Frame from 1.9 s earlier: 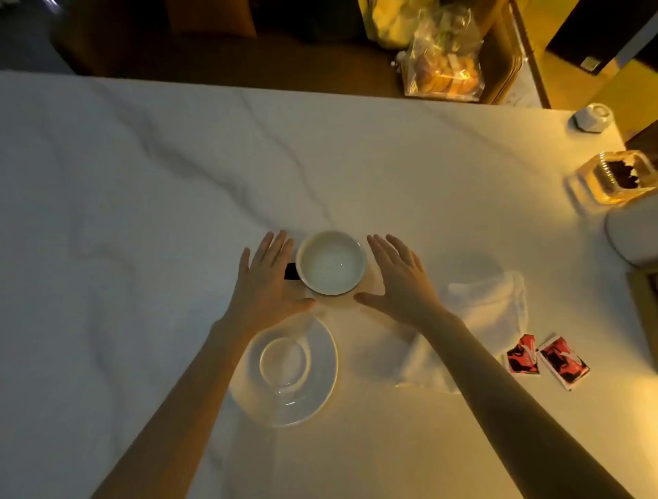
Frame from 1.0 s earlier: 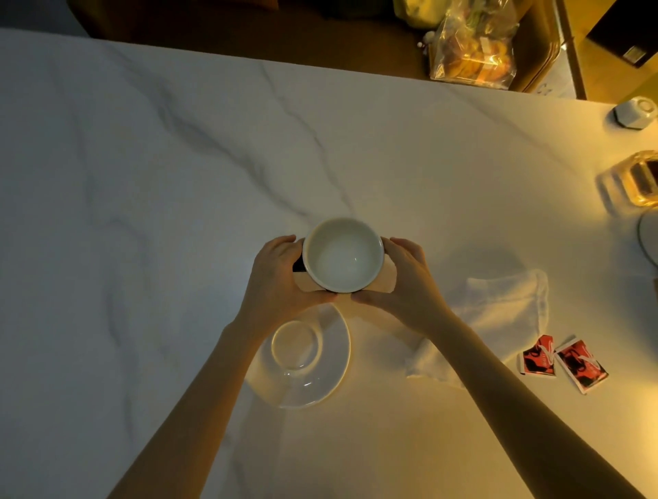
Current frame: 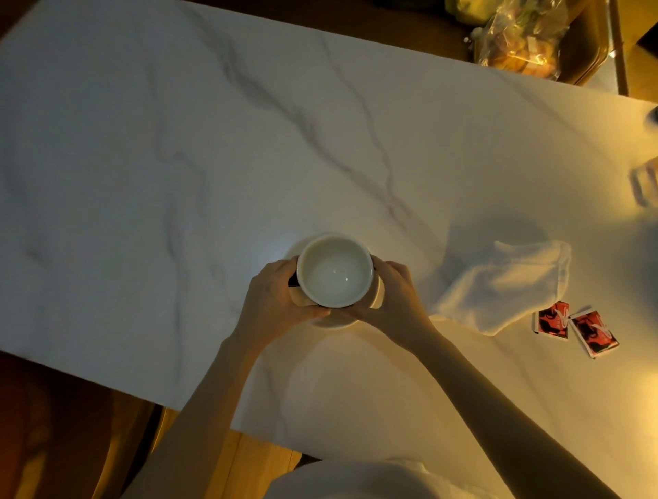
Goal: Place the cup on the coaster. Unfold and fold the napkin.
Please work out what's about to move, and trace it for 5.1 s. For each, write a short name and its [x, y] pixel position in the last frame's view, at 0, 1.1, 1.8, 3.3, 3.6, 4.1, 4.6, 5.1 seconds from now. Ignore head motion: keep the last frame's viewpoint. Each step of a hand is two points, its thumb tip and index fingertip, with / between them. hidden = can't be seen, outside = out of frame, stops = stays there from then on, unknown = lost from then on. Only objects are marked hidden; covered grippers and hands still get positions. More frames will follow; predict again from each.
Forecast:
white cloth napkin: [505, 284] [505, 284] [505, 284] [503, 288] [507, 287] [561, 318] [539, 308] [587, 348]
left hand: [331, 312]/[310, 266] [283, 269]/[290, 276] [281, 256]/[289, 256] [492, 258]/[488, 254] [494, 253]/[486, 254] [583, 274]/[596, 228] [542, 251]/[540, 262] [476, 306]/[474, 310]
right hand: [338, 304]/[359, 249] [368, 273]/[364, 273] [365, 281]/[363, 283] [551, 282]/[555, 281] [578, 265]/[573, 264] [591, 248]/[565, 234] [612, 288]/[592, 287] outside

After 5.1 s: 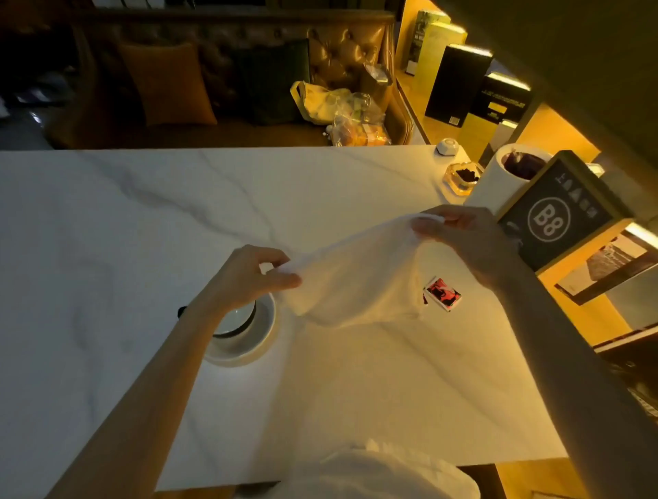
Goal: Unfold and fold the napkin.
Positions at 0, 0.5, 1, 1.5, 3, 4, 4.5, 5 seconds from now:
white cloth napkin: [360, 276] [354, 322] [345, 318] [345, 310] [343, 315] [344, 321] [345, 331] [343, 347]
left hand: [302, 278]/[297, 279] [292, 282]/[292, 282] [291, 262]/[291, 264] [309, 266]/[301, 253] [320, 334]/[312, 324] [308, 266]/[309, 264] [300, 294]/[302, 296] [291, 374]/[298, 373]
right hand: [410, 223]/[408, 220] [420, 267]/[416, 271] [386, 257]/[385, 259] [377, 262]/[383, 246] [374, 327]/[379, 307] [379, 267]/[376, 263] [393, 302]/[391, 297] [400, 386]/[396, 374]

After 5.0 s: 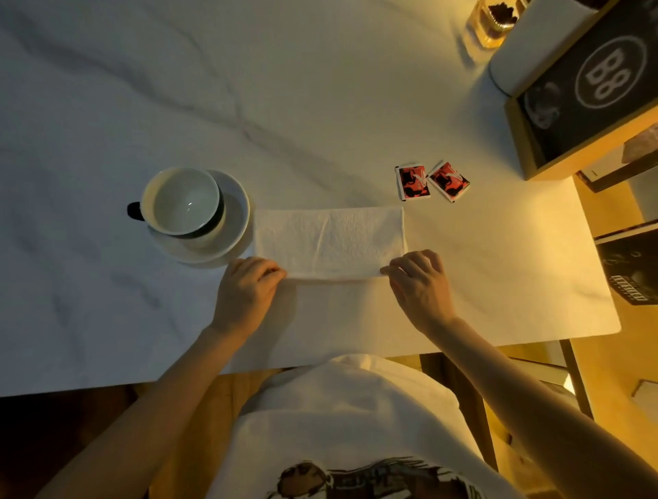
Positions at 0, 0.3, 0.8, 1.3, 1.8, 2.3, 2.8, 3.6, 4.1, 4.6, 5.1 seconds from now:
white cloth napkin: [330, 244] [331, 245] [332, 246] [333, 245] [333, 245] [333, 245] [333, 245] [333, 245] [334, 245] [311, 239] [297, 246]
left hand: [272, 273]/[280, 272] [279, 276]/[282, 273] [279, 288]/[285, 280] [324, 303]/[313, 268] [328, 257]/[317, 228] [302, 242]/[283, 211] [319, 262]/[303, 229] [363, 249]/[347, 227] [387, 247]/[368, 222] [359, 249]/[341, 223] [286, 269]/[276, 263]
right hand: [391, 282]/[387, 271] [395, 290]/[390, 273] [392, 300]/[390, 279] [360, 301]/[372, 263] [330, 244]/[336, 215] [358, 239]/[380, 206] [349, 256]/[366, 221] [395, 221]/[400, 202] [386, 206]/[386, 198] [334, 190]/[332, 183] [280, 206]/[281, 199]

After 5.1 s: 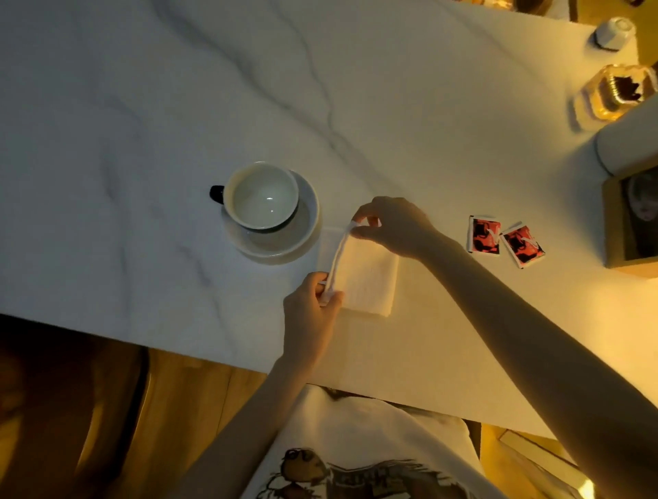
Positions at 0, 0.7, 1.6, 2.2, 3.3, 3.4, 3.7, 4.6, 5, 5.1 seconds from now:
white cloth napkin: [360, 272] [350, 271] [366, 268] [366, 268] [368, 273] [367, 273] [368, 274] [367, 299] stops
left hand: [341, 289]/[333, 280] [323, 285]/[311, 278] [351, 277]/[337, 243] [374, 280]/[364, 243] [345, 230]/[345, 226] [347, 231]/[345, 224] [348, 234]/[345, 226] [320, 295]/[347, 279] [334, 313]/[344, 289] [342, 313]/[344, 289]
right hand: [352, 227]/[353, 219] [326, 227]/[331, 218] [355, 286]/[370, 252] [388, 299]/[398, 265] [396, 244]/[397, 234] [396, 244]/[399, 235] [396, 244]/[398, 238] [402, 329]/[389, 296] [381, 339]/[387, 303] [379, 336]/[387, 303]

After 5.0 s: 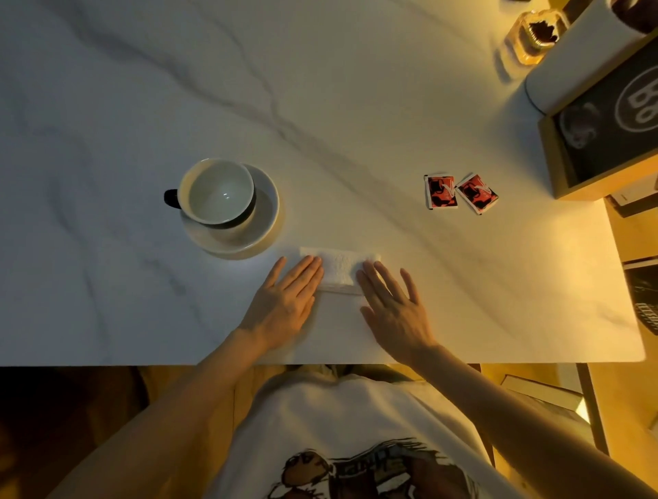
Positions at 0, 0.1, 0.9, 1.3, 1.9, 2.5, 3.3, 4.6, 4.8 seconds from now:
white cloth napkin: [339, 271] [339, 271] [339, 271] [339, 271] [339, 271] [341, 272] [312, 223] [300, 207] [300, 207]
left hand: [311, 292]/[317, 268] [319, 289]/[318, 268] [329, 280]/[321, 252] [330, 277]/[321, 253] [326, 276]/[311, 249] [316, 274]/[310, 244] [301, 248]/[298, 252] [315, 249]/[296, 224] [313, 253]/[296, 232]
right hand: [363, 307]/[361, 272] [359, 304]/[361, 272] [323, 283]/[336, 248] [337, 289]/[352, 252] [347, 290]/[365, 253] [358, 276]/[370, 241] [316, 191]/[317, 183] [295, 212]/[297, 177] [297, 214]/[298, 182]

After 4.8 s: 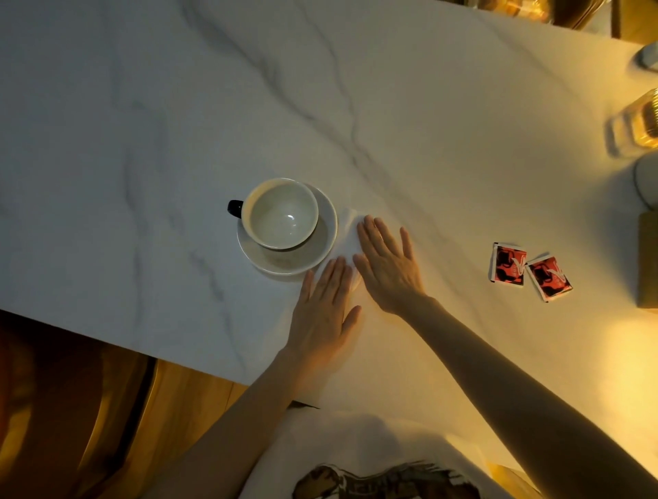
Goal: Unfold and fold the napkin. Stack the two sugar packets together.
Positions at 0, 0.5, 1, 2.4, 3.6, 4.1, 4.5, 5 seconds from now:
red and black sugar packet: [508, 264] [508, 264] [508, 264] [496, 261] [430, 254] [408, 240] [406, 245] [411, 244]
red and black sugar packet: [549, 278] [549, 278] [549, 278] [539, 263] [430, 260] [408, 245] [405, 249] [411, 248]
left hand: [358, 299]/[344, 269] [367, 285]/[350, 265] [481, 238]/[469, 234] [481, 252]/[479, 243] [404, 258]/[400, 249] [387, 233]/[381, 250] [383, 233]/[379, 243] [393, 250]/[394, 238]
right hand: [352, 254]/[361, 220] [349, 251]/[350, 219] [521, 238]/[509, 234] [557, 268]/[558, 257] [450, 261]/[445, 267] [432, 246]/[425, 248] [430, 250]/[425, 255] [435, 256]/[437, 243]

